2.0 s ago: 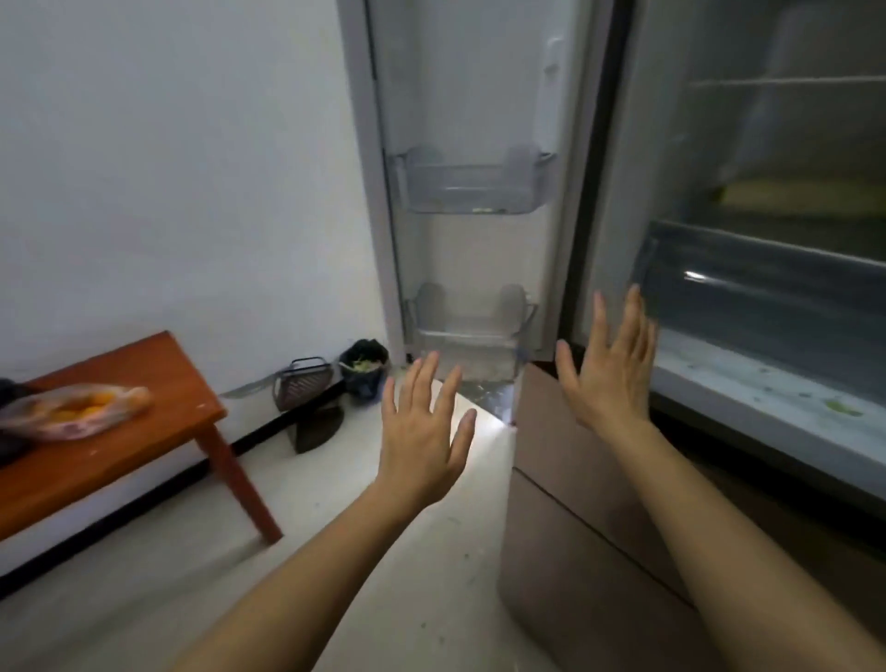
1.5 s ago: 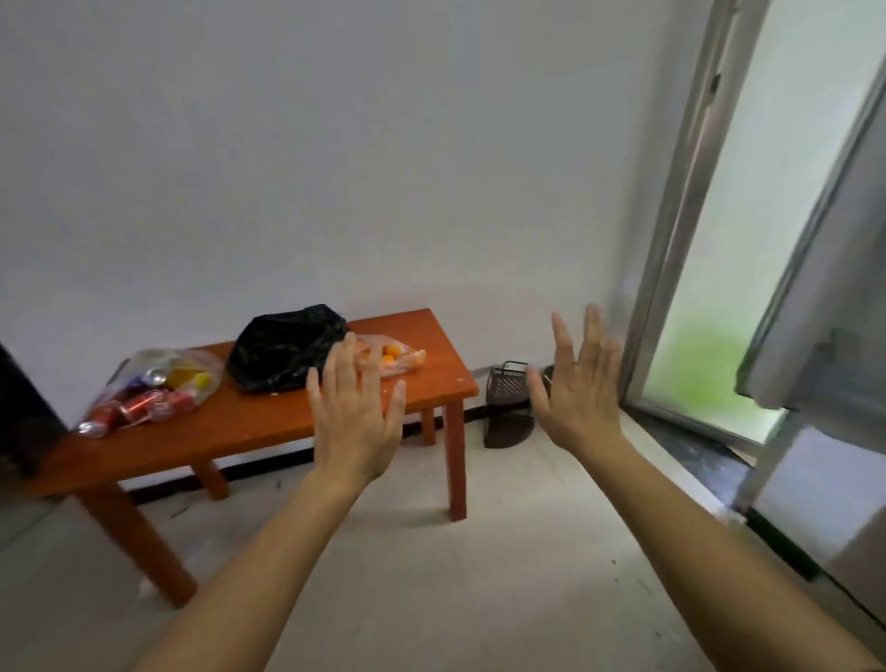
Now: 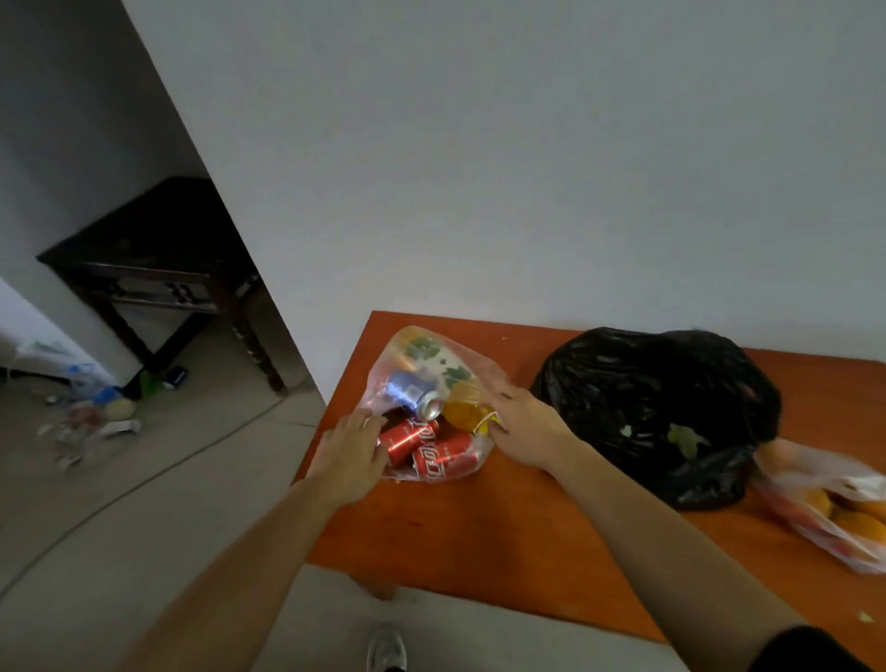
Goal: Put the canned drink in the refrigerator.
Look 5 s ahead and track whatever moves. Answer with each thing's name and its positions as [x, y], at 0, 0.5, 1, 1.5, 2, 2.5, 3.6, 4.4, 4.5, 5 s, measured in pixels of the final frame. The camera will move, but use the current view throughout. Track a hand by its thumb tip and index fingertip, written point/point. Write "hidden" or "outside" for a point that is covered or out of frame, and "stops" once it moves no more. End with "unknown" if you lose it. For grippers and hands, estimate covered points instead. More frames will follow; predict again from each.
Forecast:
blue Pepsi can: [411, 394] [411, 394] [414, 398] [476, 376] [620, 436] outside hidden hidden hidden hidden
red Coca-Cola can: [406, 438] [406, 438] [401, 437] [408, 397] [471, 374] outside hidden hidden hidden hidden
left hand: [388, 442]/[384, 415] [400, 449]/[398, 418] [402, 462]/[398, 415] [414, 415]/[395, 378] [484, 398]/[474, 351] outside unknown
right hand: [492, 421]/[482, 394] [422, 424]/[444, 397] [413, 410]/[440, 391] [468, 368]/[491, 356] [611, 418]/[653, 420] outside unknown

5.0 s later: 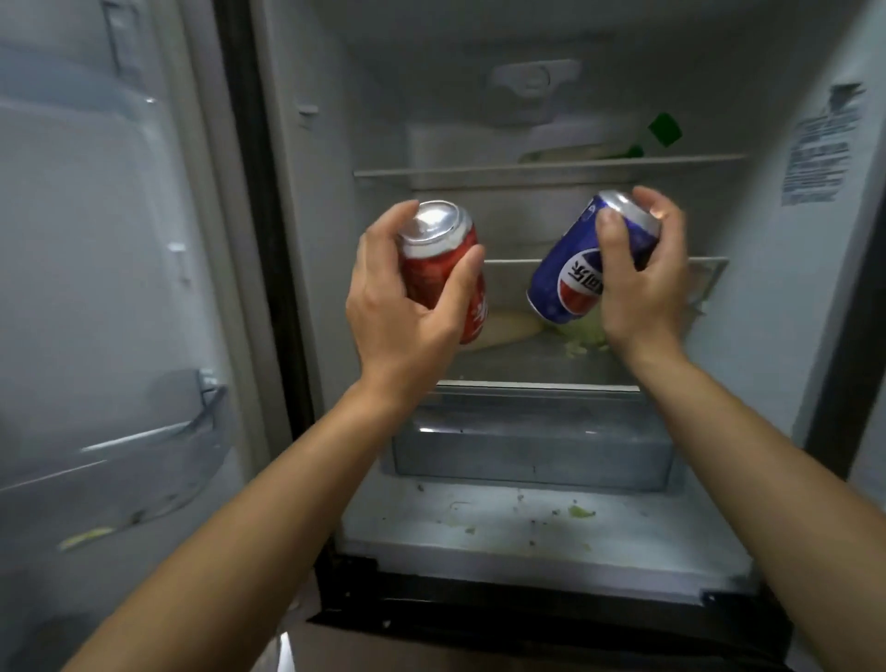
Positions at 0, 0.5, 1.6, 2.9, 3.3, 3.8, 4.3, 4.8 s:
blue Pepsi can: [591, 258] [256, 251] [102, 402] stops
red Coca-Cola can: [444, 270] outside outside stops
left hand: [471, 250]/[415, 211] outside outside unknown
right hand: [611, 213]/[634, 196] [267, 226]/[316, 213] [13, 411]/[101, 273] unknown

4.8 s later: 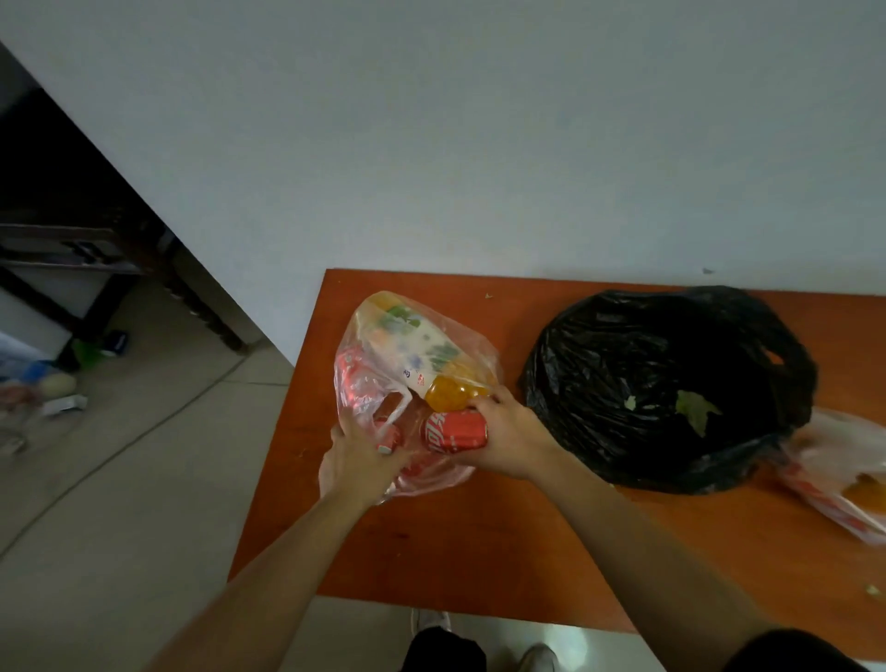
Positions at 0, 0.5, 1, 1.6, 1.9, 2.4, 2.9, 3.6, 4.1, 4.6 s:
red Coca-Cola can: [386, 441] [559, 356] outside hidden hidden hidden hidden hidden hidden hidden
red Coca-Cola can: [455, 431] [707, 381] outside hidden hidden hidden hidden hidden hidden hidden
left hand: [415, 444]/[350, 410] [586, 395]/[543, 332] outside unknown
right hand: [450, 459]/[466, 410] [680, 387]/[742, 339] outside unknown

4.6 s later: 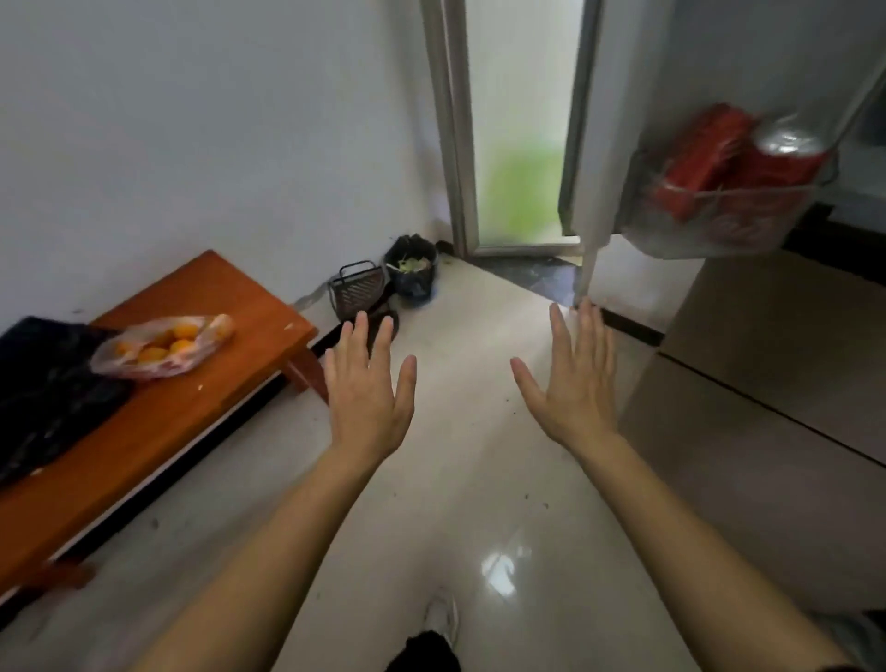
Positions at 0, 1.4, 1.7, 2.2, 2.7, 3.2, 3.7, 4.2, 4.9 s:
left hand: [408, 358]/[384, 324] outside outside outside outside outside outside outside outside
right hand: [517, 358]/[557, 306] outside outside outside outside outside outside outside outside

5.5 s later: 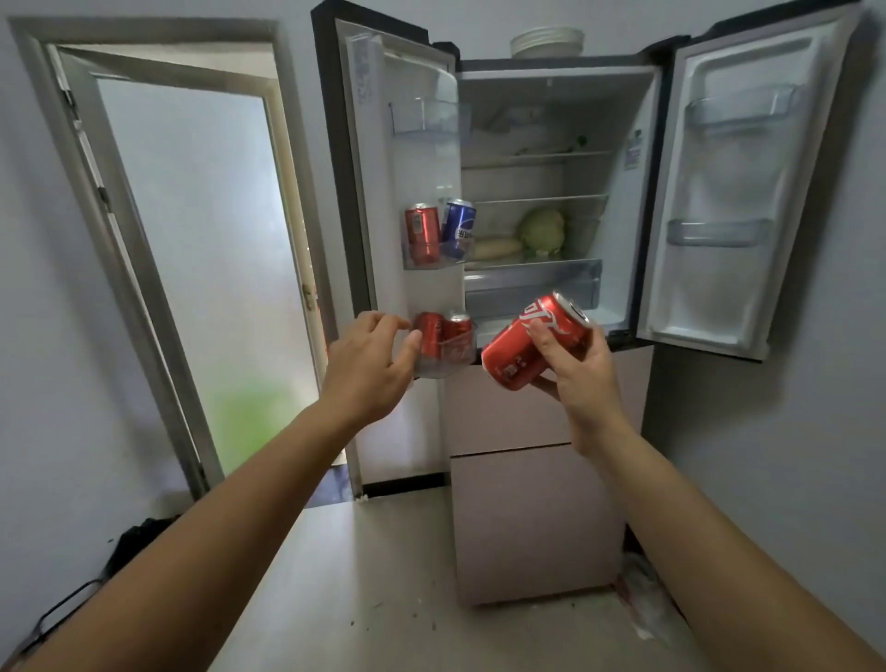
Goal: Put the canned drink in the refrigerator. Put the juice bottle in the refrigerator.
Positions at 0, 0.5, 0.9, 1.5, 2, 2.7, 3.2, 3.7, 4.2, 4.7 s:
red Coca-Cola can: [536, 341] [490, 136] [456, 62] [429, 116] stops
left hand: [417, 330]/[408, 324] [415, 170]/[394, 145] [394, 148]/[376, 98] [383, 153]/[374, 99] [386, 189]/[372, 155] [151, 565]/[68, 581] unknown
right hand: [536, 324]/[556, 308] [482, 130]/[516, 110] [441, 72]/[456, 22] [420, 120]/[400, 107] [439, 126]/[441, 100] [271, 460]/[255, 420] outside unknown

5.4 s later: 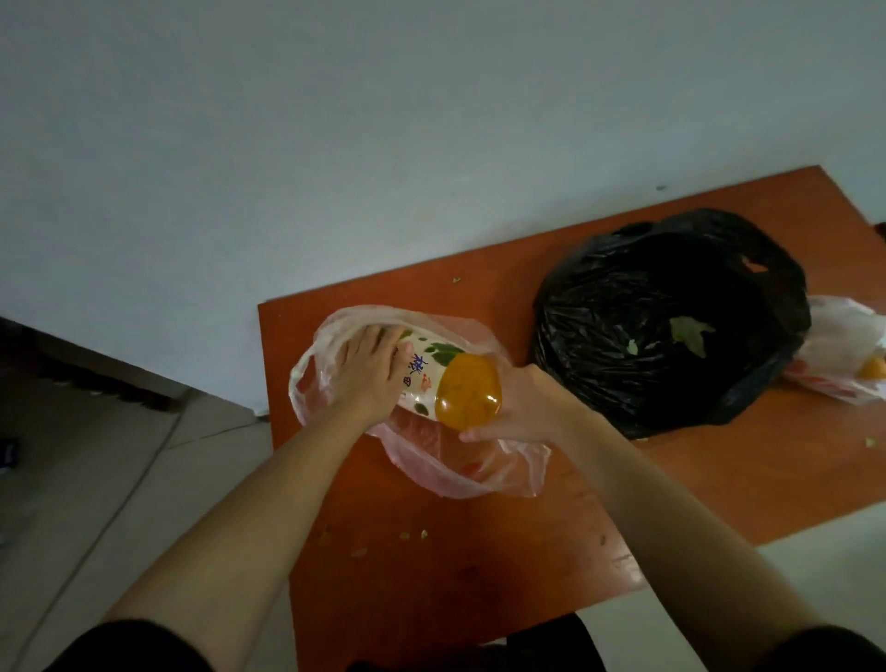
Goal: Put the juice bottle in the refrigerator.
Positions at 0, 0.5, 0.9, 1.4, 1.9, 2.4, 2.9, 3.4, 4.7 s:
orange juice bottle: [432, 377] [506, 389] [495, 396] [609, 377] outside hidden hidden hidden hidden
left hand: [405, 342]/[400, 325] [453, 387]/[453, 390] [453, 399]/[479, 412] [540, 367]/[561, 385] outside/[870, 362] unknown
right hand: [460, 437]/[483, 355] [516, 393]/[544, 330] [504, 399]/[525, 345] [759, 390]/[754, 351] unknown

